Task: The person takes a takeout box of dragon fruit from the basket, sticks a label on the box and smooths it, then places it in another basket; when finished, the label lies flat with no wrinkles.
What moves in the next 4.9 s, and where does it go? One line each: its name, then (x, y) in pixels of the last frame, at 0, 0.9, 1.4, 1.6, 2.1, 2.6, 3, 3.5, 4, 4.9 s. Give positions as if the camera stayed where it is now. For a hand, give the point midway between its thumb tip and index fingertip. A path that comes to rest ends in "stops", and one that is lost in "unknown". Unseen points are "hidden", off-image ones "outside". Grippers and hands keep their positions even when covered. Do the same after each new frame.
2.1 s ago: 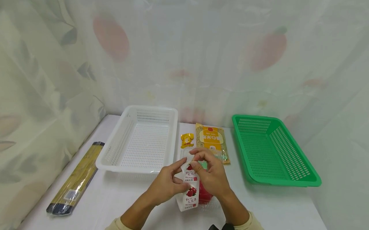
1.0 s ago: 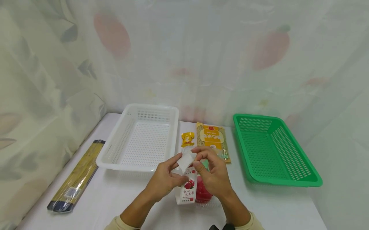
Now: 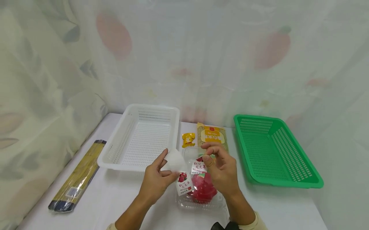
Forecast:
white backing strip of labels: (181, 176) (157, 173) (139, 176) (137, 179) (132, 183) (127, 185) (128, 189) (137, 190) stops
left hand: (170, 162) (139, 163) (118, 170) (115, 173) (106, 181) (97, 184) (97, 185) (106, 185) (102, 183) (108, 174)

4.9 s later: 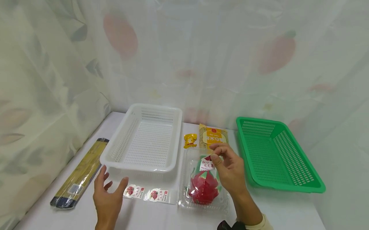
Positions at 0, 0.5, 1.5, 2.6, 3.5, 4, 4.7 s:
left hand: (111, 172) (128, 171) (161, 178) (181, 178) (184, 178) (184, 178) (189, 180)
right hand: (209, 156) (209, 156) (210, 156) (209, 158) (206, 161) (204, 162) (203, 163)

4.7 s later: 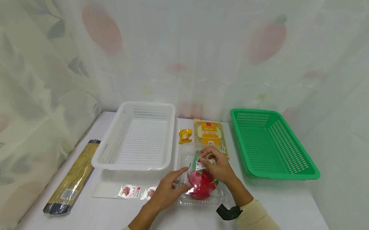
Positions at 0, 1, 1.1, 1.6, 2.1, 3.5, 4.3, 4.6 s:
right hand: (198, 160) (194, 162) (194, 163) (194, 165) (193, 163) (192, 164) (195, 168) (190, 175)

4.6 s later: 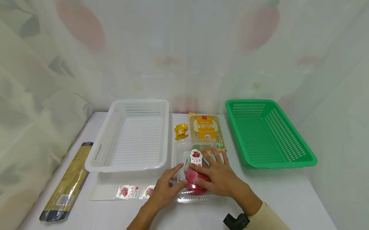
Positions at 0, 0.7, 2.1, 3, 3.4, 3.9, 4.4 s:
left hand: (181, 173) (182, 174) (182, 174) (177, 172) (175, 172) (164, 169) (143, 161)
right hand: (188, 172) (199, 158) (210, 173) stops

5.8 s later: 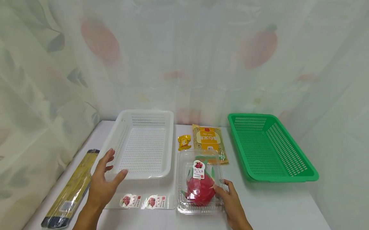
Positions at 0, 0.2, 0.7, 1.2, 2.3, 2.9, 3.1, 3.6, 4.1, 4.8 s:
dragon fruit label sticker: (198, 169) (198, 169) (198, 169) (198, 169) (198, 169) (198, 169) (198, 169) (198, 169) (201, 170) (203, 163)
left hand: (115, 161) (111, 160) (102, 159) (100, 159) (104, 163) unknown

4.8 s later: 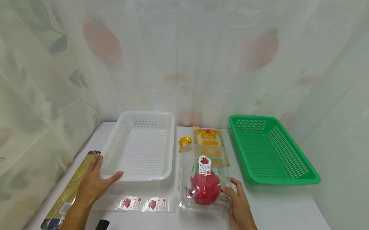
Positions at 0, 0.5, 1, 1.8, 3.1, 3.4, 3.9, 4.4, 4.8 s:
clear plastic takeout box with dragon fruit: (205, 179) (205, 179) (205, 179) (184, 141) (145, 135) (140, 141) (138, 145) (136, 148) (135, 151)
dragon fruit label sticker: (205, 165) (206, 154) (204, 143) (184, 127) (146, 123) (139, 129) (136, 134) (134, 138) (133, 140)
right hand: (221, 181) (224, 171) (221, 159) (200, 144) (161, 137) (153, 140) (149, 144) (145, 146) (144, 148)

